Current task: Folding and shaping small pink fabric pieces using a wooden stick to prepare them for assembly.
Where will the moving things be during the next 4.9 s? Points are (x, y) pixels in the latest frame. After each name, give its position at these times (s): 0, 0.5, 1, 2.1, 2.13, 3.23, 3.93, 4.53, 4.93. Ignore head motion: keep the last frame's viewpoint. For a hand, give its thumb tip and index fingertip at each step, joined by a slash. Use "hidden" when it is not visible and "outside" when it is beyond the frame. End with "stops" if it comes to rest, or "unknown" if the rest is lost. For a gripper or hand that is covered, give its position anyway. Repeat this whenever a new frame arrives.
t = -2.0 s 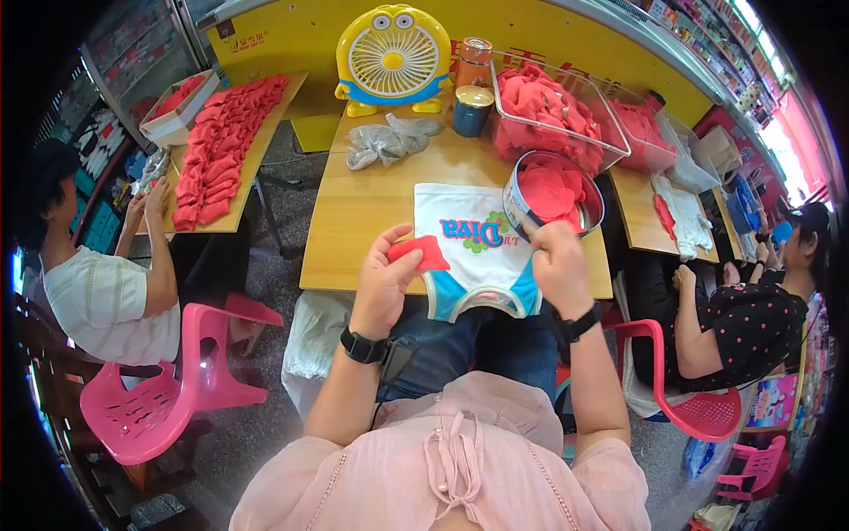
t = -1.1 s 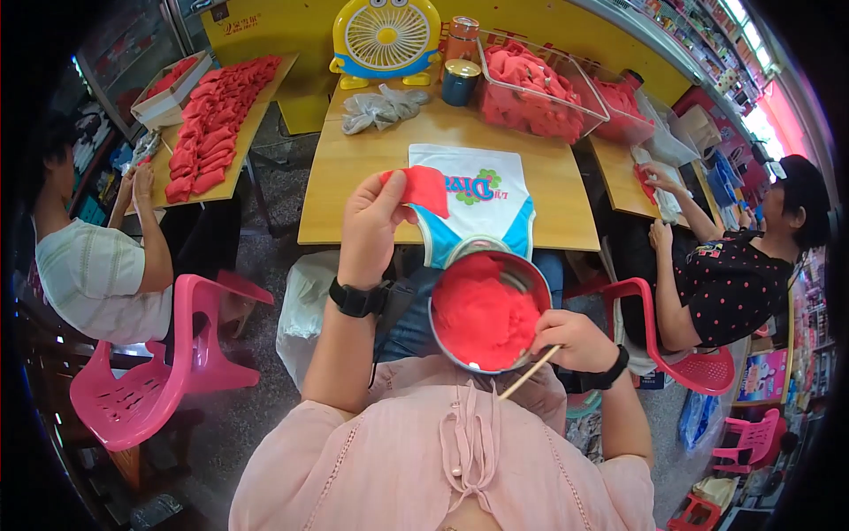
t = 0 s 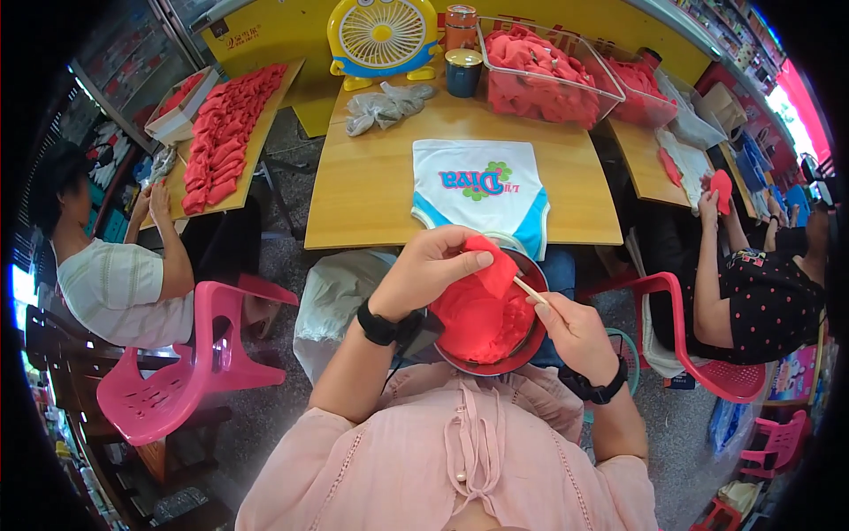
small pink fabric piece: (492, 264) (492, 265) (489, 272) (480, 259) (480, 259) (496, 274) (489, 277) (484, 280) (489, 261)
thin wooden stick: (533, 293) (529, 304) (528, 304) (508, 305) (508, 305) (513, 311) (516, 311) (518, 310) (527, 292)
left hand: (487, 260)/(494, 256) (495, 259)/(497, 258) (496, 261)/(496, 262) (484, 244)/(492, 244) (483, 244)/(490, 244) (487, 254)/(506, 249) (482, 249)/(492, 246) (500, 272)/(500, 273) (493, 287)/(500, 275)
right hand: (542, 306)/(534, 302) (533, 317)/(527, 314) (531, 310)/(525, 305) (513, 318)/(495, 331) (512, 318)/(495, 330) (516, 322)/(497, 342) (506, 324)/(491, 349) (517, 319)/(513, 319) (527, 315)/(520, 327)

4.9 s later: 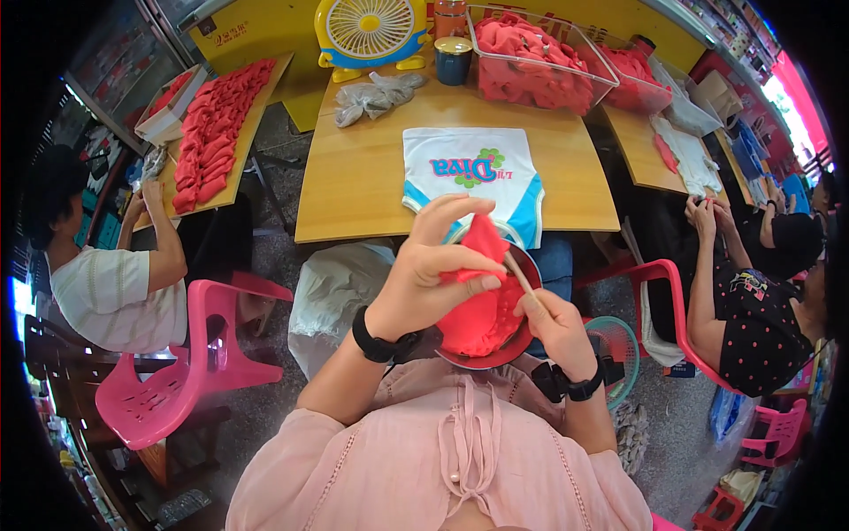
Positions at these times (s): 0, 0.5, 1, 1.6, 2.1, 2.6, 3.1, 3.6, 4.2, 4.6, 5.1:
thin wooden stick: (523, 280) (518, 286) (521, 291) (513, 292) (517, 285) (504, 286) (503, 291) (505, 291) (512, 281) (510, 291) (511, 298)
left hand: (486, 275)/(494, 262) (489, 249)/(487, 257) (503, 269)/(503, 263) (496, 262)/(490, 262) (494, 248)/(493, 246) (453, 233)/(464, 237) (468, 234)/(481, 232) (464, 235)/(479, 235) (478, 233)/(484, 237) stops
right hand: (523, 304)/(516, 316) (528, 304)/(525, 308) (529, 305)/(525, 312) (521, 311)/(515, 321) (523, 305)/(513, 319) (518, 314)/(503, 337) (515, 314)/(502, 335) (516, 315)/(506, 337) (522, 304)/(512, 321) (517, 306)/(508, 321) (514, 310)/(502, 332)

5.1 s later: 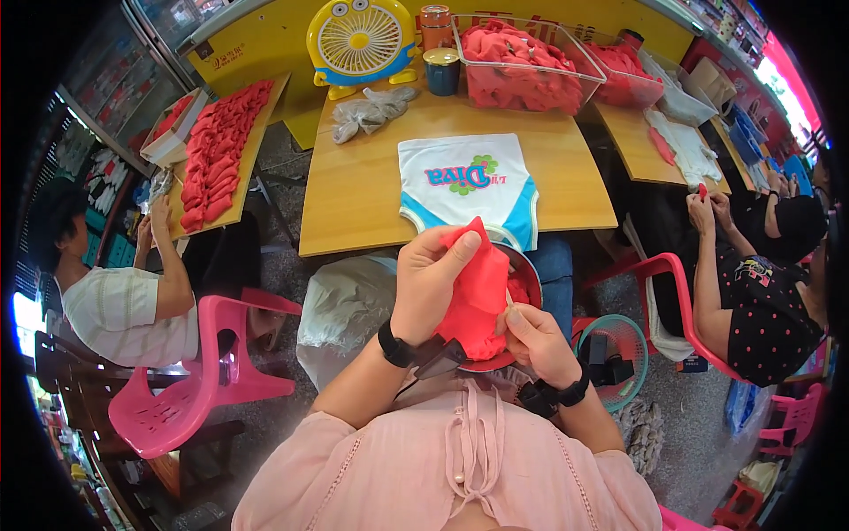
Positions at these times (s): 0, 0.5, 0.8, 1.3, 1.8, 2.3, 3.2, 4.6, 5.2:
small pink fabric piece: (483, 265) (475, 276) (468, 262) (461, 270) (456, 277) (456, 277) hidden hidden hidden
small pink fabric piece: hidden hidden hidden (496, 301) (490, 200) (447, 186) (458, 232) (461, 278) (460, 292)
thin wooden stick: (509, 299) (524, 285) (552, 262) (519, 244) (489, 143) hidden hidden (474, 208) (474, 208)
left hand: (471, 235)/(479, 236) (463, 250)/(458, 255) (476, 300)/(476, 278) (484, 286)/(479, 279) (462, 206)/(452, 166) (446, 183)/(447, 190) (443, 218)/(442, 210) (452, 272)/(453, 262) (456, 280)/(465, 281)
right hand: (513, 310)/(502, 333) (544, 304)/(542, 310) (578, 296)/(576, 305) (511, 293)/(510, 284) (495, 184)/(494, 189) (480, 179)/(485, 172) (473, 225)/(473, 232) (469, 276)/(468, 278) (471, 279)/(475, 275)

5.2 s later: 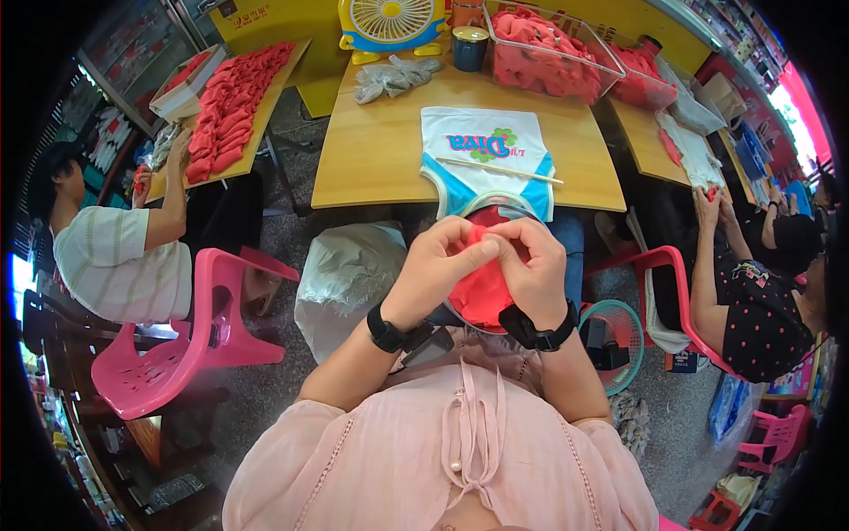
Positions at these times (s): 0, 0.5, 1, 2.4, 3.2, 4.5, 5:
small pink fabric piece: (480, 250) (476, 242) (491, 262) (481, 258) (466, 238) (483, 261) (481, 253)
thin wooden stick: (500, 170) (500, 170) (500, 170) (495, 196) (507, 237) (522, 285) (515, 286)
left hand: (478, 237)/(485, 240) (451, 224)/(456, 206) (481, 264)/(485, 268) (473, 247)/(474, 256) (458, 224)/(461, 220) (495, 268)/(492, 266) (493, 253)/(493, 248)
right hand: (493, 238)/(497, 234) (464, 268)/(472, 269) (509, 228)/(506, 240) (486, 226)/(486, 240) (533, 269)/(519, 269) (529, 294)/(525, 298) (525, 299)/(513, 314)

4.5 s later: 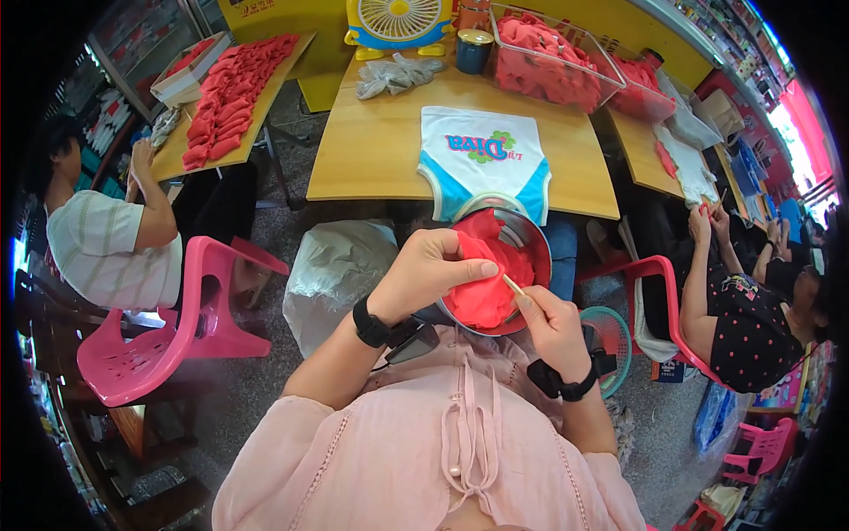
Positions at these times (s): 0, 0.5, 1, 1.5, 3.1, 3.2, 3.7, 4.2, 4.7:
small pink fabric piece: (478, 262) (476, 253) (475, 253) (476, 259) (479, 265) (479, 266) (473, 245) (484, 239) (506, 237)
thin wooden stick: (515, 287) (508, 288) (506, 285) (506, 286) (508, 293) (507, 292) (504, 286) (509, 276) (530, 267)
left hand: (490, 269)/(486, 267) (489, 253)/(489, 248) (484, 252)/(483, 259) (480, 243)/(476, 248) (485, 262)/(481, 263) (485, 260)/(482, 261) (480, 271)/(486, 255) (460, 233)/(461, 236) (490, 262)/(485, 258)
right hand: (522, 296)/(517, 300) (517, 302)/(504, 316) (517, 302)/(501, 318) (511, 300)/(503, 308) (511, 302)/(508, 304) (510, 302)/(505, 303) (519, 304)/(510, 318) (526, 295)/(517, 303) (541, 287)/(525, 304)

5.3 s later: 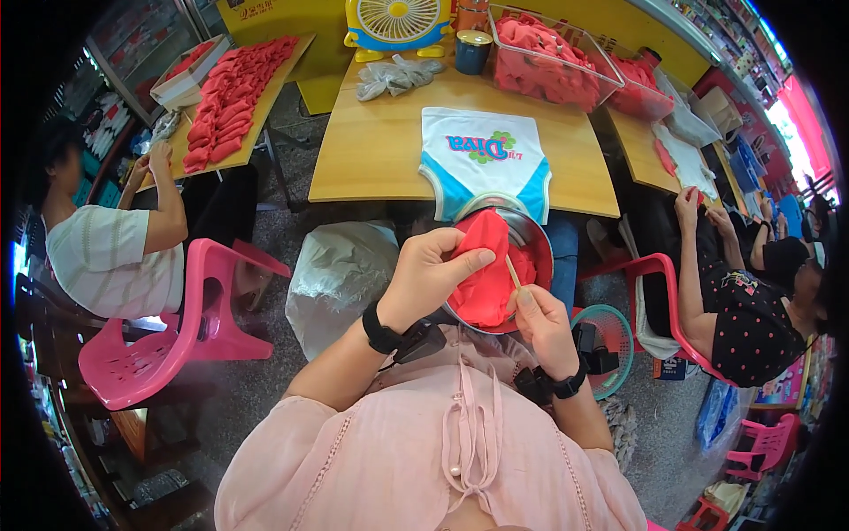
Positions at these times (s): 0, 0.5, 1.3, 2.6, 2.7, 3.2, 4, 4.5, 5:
small pink fabric piece: (484, 242) (482, 238) (465, 237) (473, 254) (466, 249) (476, 258) (478, 249) (504, 250) (470, 264)
thin wooden stick: (513, 273) (515, 268) (510, 277) (509, 284) (503, 280) (508, 280) (506, 283) (528, 278) (496, 285)
left hand: (485, 252)/(478, 258) (476, 241)/(476, 251) (480, 248)/(480, 247) (478, 242)/(479, 249) (469, 237)/(475, 243) (467, 238)/(472, 243) (459, 234)/(478, 217) (498, 268)/(497, 264) (469, 241)/(491, 244)

